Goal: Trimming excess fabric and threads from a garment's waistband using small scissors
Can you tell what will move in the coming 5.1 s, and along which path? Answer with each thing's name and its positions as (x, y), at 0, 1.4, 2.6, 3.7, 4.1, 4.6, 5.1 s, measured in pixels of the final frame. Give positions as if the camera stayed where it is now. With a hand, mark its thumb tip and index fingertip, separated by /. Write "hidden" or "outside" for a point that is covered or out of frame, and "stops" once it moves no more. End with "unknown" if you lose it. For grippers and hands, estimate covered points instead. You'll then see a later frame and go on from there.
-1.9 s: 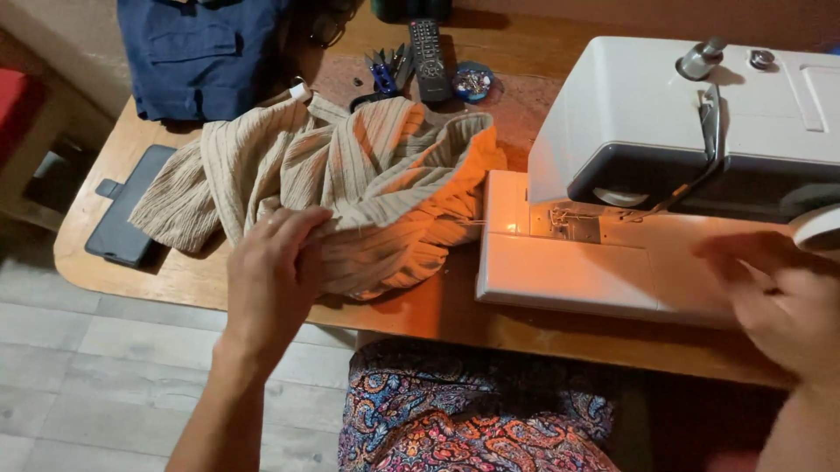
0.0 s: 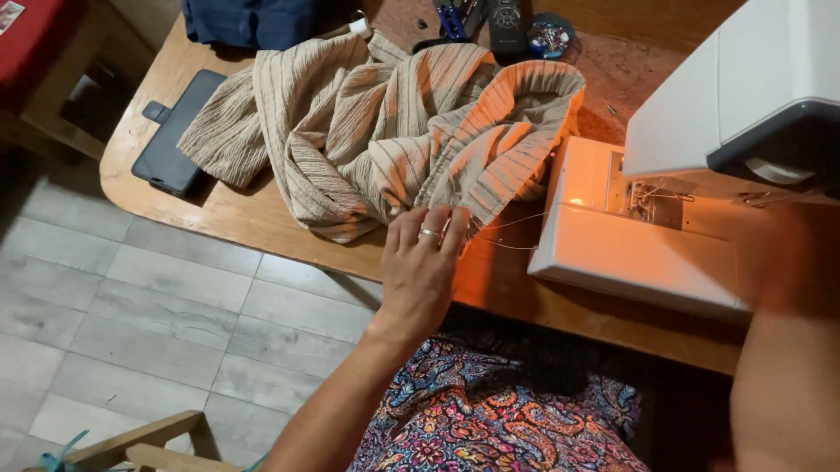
beige striped garment: (394, 138) (407, 146) (393, 149) stops
blue-handled thread snips: (457, 20) outside (477, 242) (562, 243) (548, 255) (542, 251) (533, 258)
left hand: (445, 253)/(463, 216) outside (439, 283)/(451, 265) (506, 255)/(521, 255) (507, 269)/(517, 266) (513, 275)/(525, 273) (517, 280)/(528, 280)
right hand: (752, 251)/(764, 246) (623, 94)/(611, 95) (451, 262)/(484, 235) (568, 256)/(581, 266) (527, 267)/(570, 264) (524, 261)/(564, 260) (523, 254)/(563, 271)

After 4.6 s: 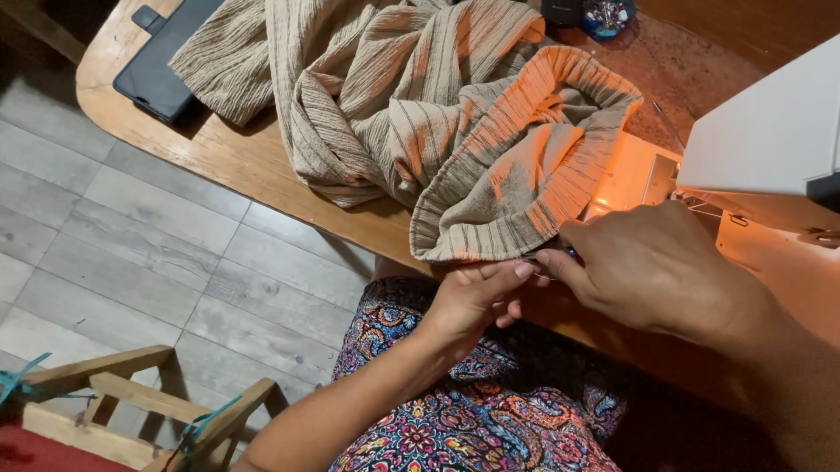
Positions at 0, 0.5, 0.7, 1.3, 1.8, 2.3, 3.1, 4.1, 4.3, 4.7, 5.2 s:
beige striped garment: (420, 118) (420, 118) (420, 118) (420, 118) (420, 118) (420, 118) (419, 100) (426, 103) stops
blue-handled thread snips: (564, 249) (553, 255) (553, 252) (542, 256) (543, 254) (548, 254) (594, 251) (557, 205) (553, 209) (585, 223) (555, 239)
left hand: (528, 270)/(539, 269) (532, 276)/(542, 277) (530, 279)/(543, 280) (535, 284)/(549, 290) (539, 290)/(546, 293) (540, 293)/(541, 294) (517, 256)/(521, 242) (493, 293)/(463, 286) (479, 229)/(486, 193) (522, 216)/(517, 216) (529, 218)/(524, 220)
right hand: (544, 258)/(586, 262) (547, 251)/(584, 274) (543, 248)/(588, 276) (540, 258)/(581, 286) (542, 252)/(581, 276) (549, 254)/(590, 273) (581, 257)/(615, 278) (533, 210)/(544, 198) (533, 216)/(540, 202) (553, 237)/(578, 217) (537, 248)/(580, 250)

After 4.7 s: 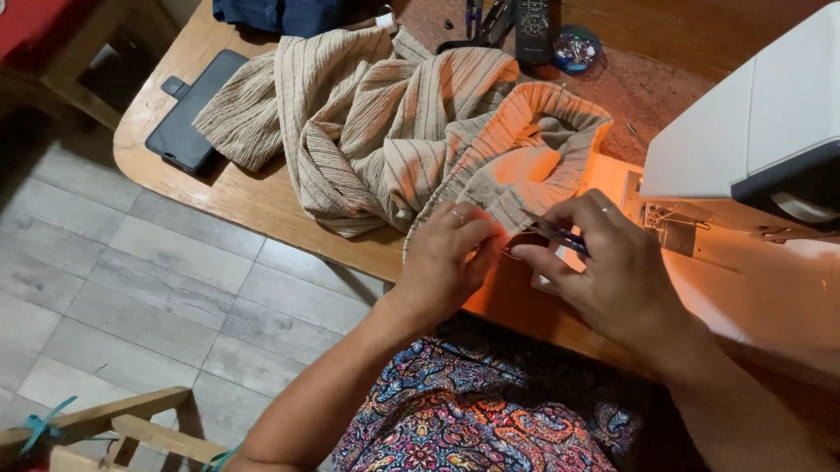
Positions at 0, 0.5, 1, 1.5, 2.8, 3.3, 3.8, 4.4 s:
blue-handled thread snips: (558, 236) (537, 254) (537, 253) (540, 254) (521, 209) (520, 271) (523, 254) (515, 260)
left hand: (501, 234)/(497, 234) (507, 235)/(504, 237) (507, 236)/(503, 237) (507, 238)/(502, 238) (485, 266)/(490, 212) (472, 263)/(460, 234) (474, 262)/(465, 240) (486, 265)/(481, 241)
right hand: (530, 250)/(551, 231) (520, 262)/(562, 263) (525, 258)/(558, 256) (523, 262)/(558, 255) (532, 220)/(503, 183) (495, 288)/(517, 256) (513, 275)/(515, 254) (504, 277)/(507, 258)

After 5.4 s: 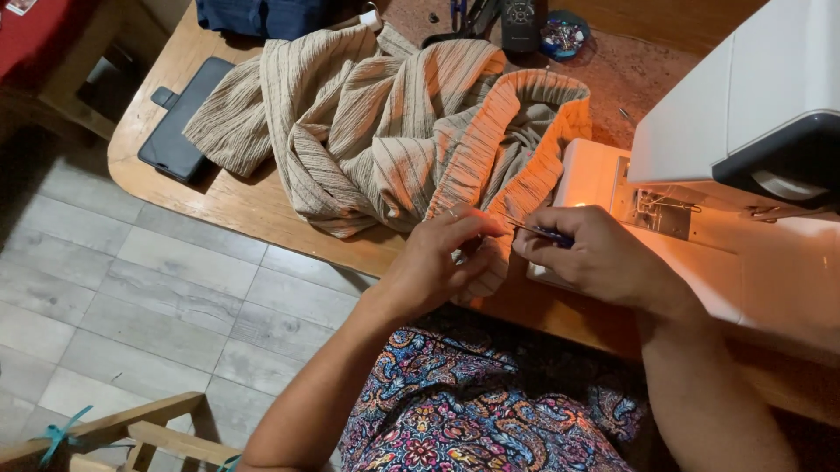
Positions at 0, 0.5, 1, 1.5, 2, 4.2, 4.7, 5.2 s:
blue-handled thread snips: (545, 233) (518, 290) (506, 273) (505, 271) (507, 270) hidden hidden hidden
right hand: (529, 254)/(514, 250) (526, 303)/(533, 313) (510, 286)/(525, 305) (507, 282)/(522, 294) (501, 281)/(522, 286) unknown

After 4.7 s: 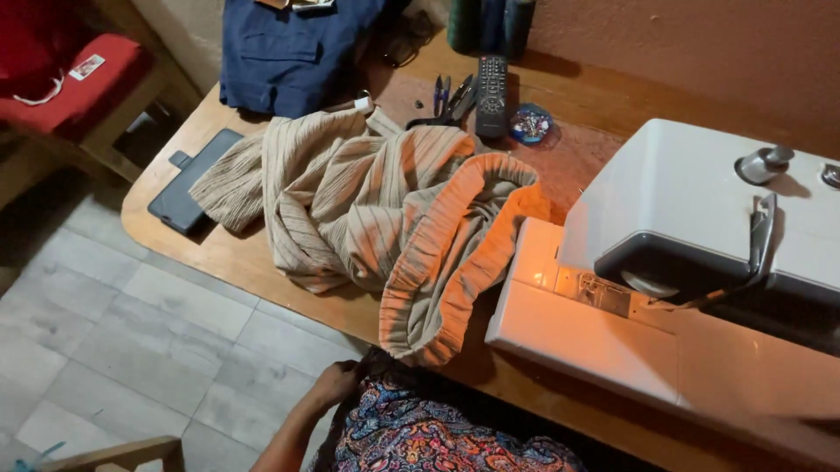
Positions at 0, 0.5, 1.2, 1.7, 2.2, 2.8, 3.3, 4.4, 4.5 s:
beige striped garment: (374, 214) (374, 214) (374, 212) (367, 216) (373, 213) (366, 213) (367, 208) (352, 209) (352, 209)
blue-handled thread snips: hidden hidden (466, 233) (436, 255) (397, 330) (394, 328) (409, 314) (631, 141) (598, 110)
left hand: (365, 362)/(364, 379) (406, 375)/(416, 374) (425, 214)/(419, 213) (380, 208)/(374, 214) (352, 203)/(362, 215) (344, 277)/(353, 285) (365, 294)/(376, 297) (515, 119)/(518, 116) (528, 114)/(533, 114)

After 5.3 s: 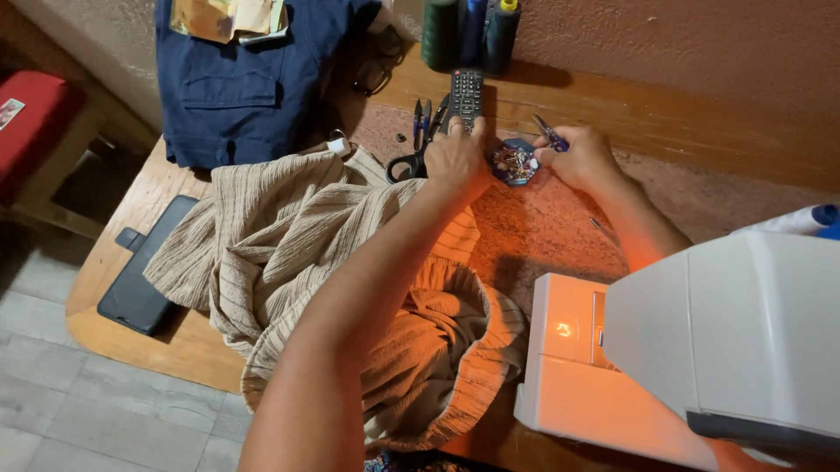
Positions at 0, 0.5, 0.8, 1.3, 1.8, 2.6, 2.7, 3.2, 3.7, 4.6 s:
beige striped garment: (335, 269) (335, 269) (335, 269) (335, 269) (346, 296) (341, 289) (335, 288) (335, 288) (353, 294) (342, 343)
blue-handled thread snips: (551, 135) (524, 145) (557, 150) (573, 185) (590, 222) (589, 226) (588, 225) (593, 224) (552, 250) (443, 317)
black remote control: (465, 105) (430, 93) (424, 97) (416, 139) stops
large black scissors: (419, 155) (371, 145) (359, 150) (368, 151) stops
blue-handled thread snips: (421, 123) (389, 111) (381, 111) (380, 127) stops
blue dish of pins: (514, 161) (484, 173) stops
left hand: (488, 170)/(478, 124) (442, 151)/(438, 111) (442, 147)/(426, 107) (447, 281)/(450, 270) (476, 269)/(479, 266) (480, 239)/(475, 243) (487, 211)/(481, 218) (495, 145)/(497, 138) (366, 292)/(366, 276) (350, 350)/(368, 348)
right hand: (538, 156)/(537, 144) (512, 165)/(512, 158) (540, 153)/(546, 172) (621, 225)/(630, 241) (562, 226)/(571, 234) (561, 229)/(573, 239) (560, 227)/(572, 238) (567, 225)/(576, 233) unknown

